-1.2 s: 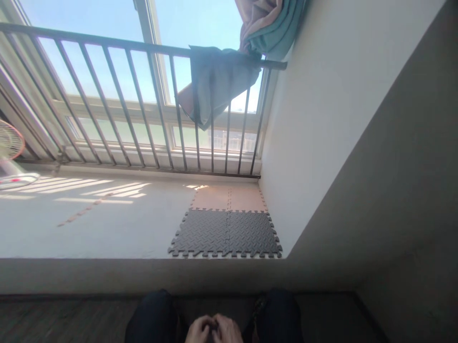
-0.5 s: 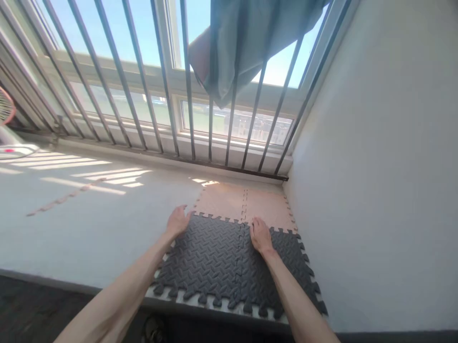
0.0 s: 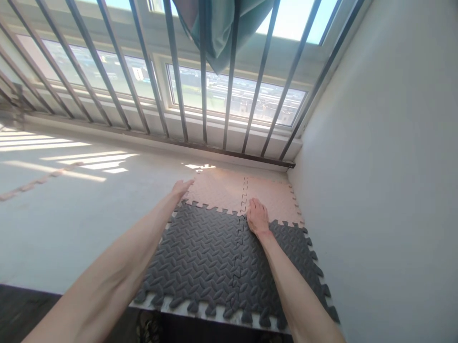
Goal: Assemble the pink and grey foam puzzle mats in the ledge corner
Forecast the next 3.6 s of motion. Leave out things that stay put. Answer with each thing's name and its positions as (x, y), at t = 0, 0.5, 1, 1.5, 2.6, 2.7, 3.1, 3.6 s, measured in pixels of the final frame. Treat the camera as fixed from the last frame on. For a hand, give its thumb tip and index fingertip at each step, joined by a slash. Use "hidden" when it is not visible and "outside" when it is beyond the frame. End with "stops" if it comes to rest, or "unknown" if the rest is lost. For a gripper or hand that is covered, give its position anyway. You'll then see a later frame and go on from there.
pink foam puzzle mat: (216, 190) (218, 184) (219, 183) (217, 183) (217, 180) (217, 181) (214, 178) (213, 178)
left hand: (194, 180)/(186, 181) (203, 180)/(197, 175) (204, 181)/(198, 172) (201, 182)/(199, 172) (222, 251)/(223, 230) stops
right hand: (250, 209)/(250, 201) (250, 201)/(249, 193) (251, 200)/(249, 194) (249, 192)/(246, 186) (240, 187)/(244, 190) (239, 185)/(243, 186) (238, 182)/(242, 179) (238, 181)/(242, 178)

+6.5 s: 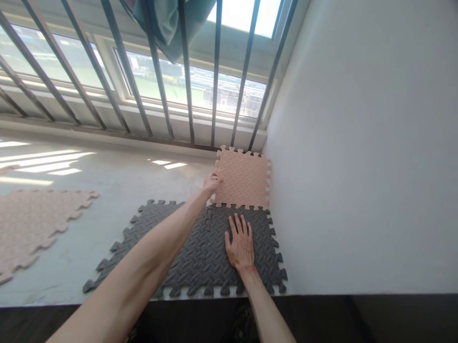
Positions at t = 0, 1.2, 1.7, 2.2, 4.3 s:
pink foam puzzle mat: (243, 179) (242, 182) (206, 214) (151, 292) outside
left hand: (224, 178)/(221, 177) (231, 173)/(226, 173) (173, 215)/(171, 216) outside/(105, 330) (3, 248)/outside
right hand: (227, 233)/(230, 217) (231, 229)/(247, 217) (250, 224)/(242, 220) (216, 301)/(220, 275) (209, 310)/(216, 280)

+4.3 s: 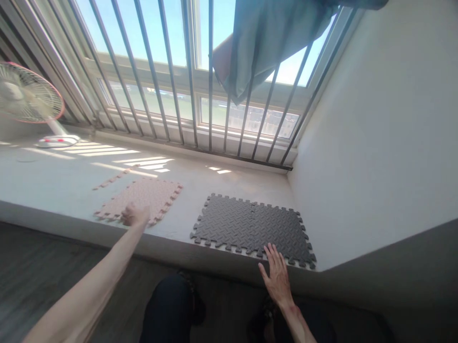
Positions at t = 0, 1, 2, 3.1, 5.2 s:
grey foam puzzle mat: (225, 223) (249, 215) (239, 219) (223, 233) (142, 199)
left hand: (160, 205)/(147, 201) (223, 208)/(217, 196) (215, 216)/(208, 203) (190, 253)/(198, 254) (184, 228)/(175, 220)
right hand: (261, 264)/(265, 247) (263, 220)/(258, 209) (260, 252)/(254, 243) (250, 249)/(252, 238) (252, 305)/(246, 304)

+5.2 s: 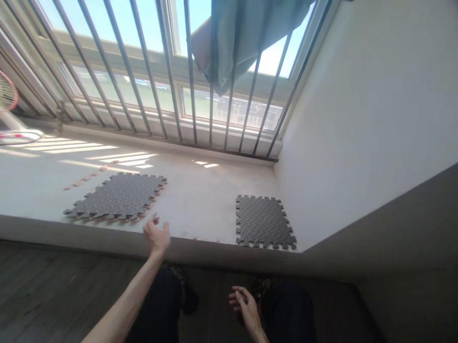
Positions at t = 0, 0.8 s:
left hand: (168, 223)/(158, 216) (239, 247)/(232, 232)

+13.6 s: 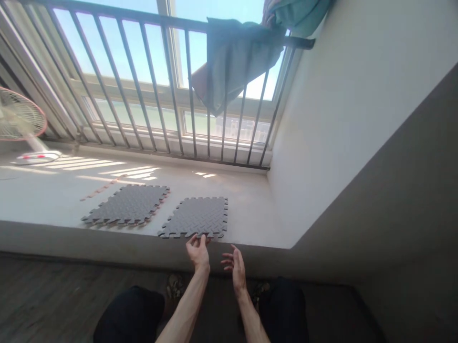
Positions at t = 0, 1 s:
grey foam puzzle mat: (198, 216) (260, 224)
left hand: (202, 235)/(195, 236) (244, 254)/(236, 238)
right hand: (237, 250)/(231, 246) (286, 249)/(289, 245)

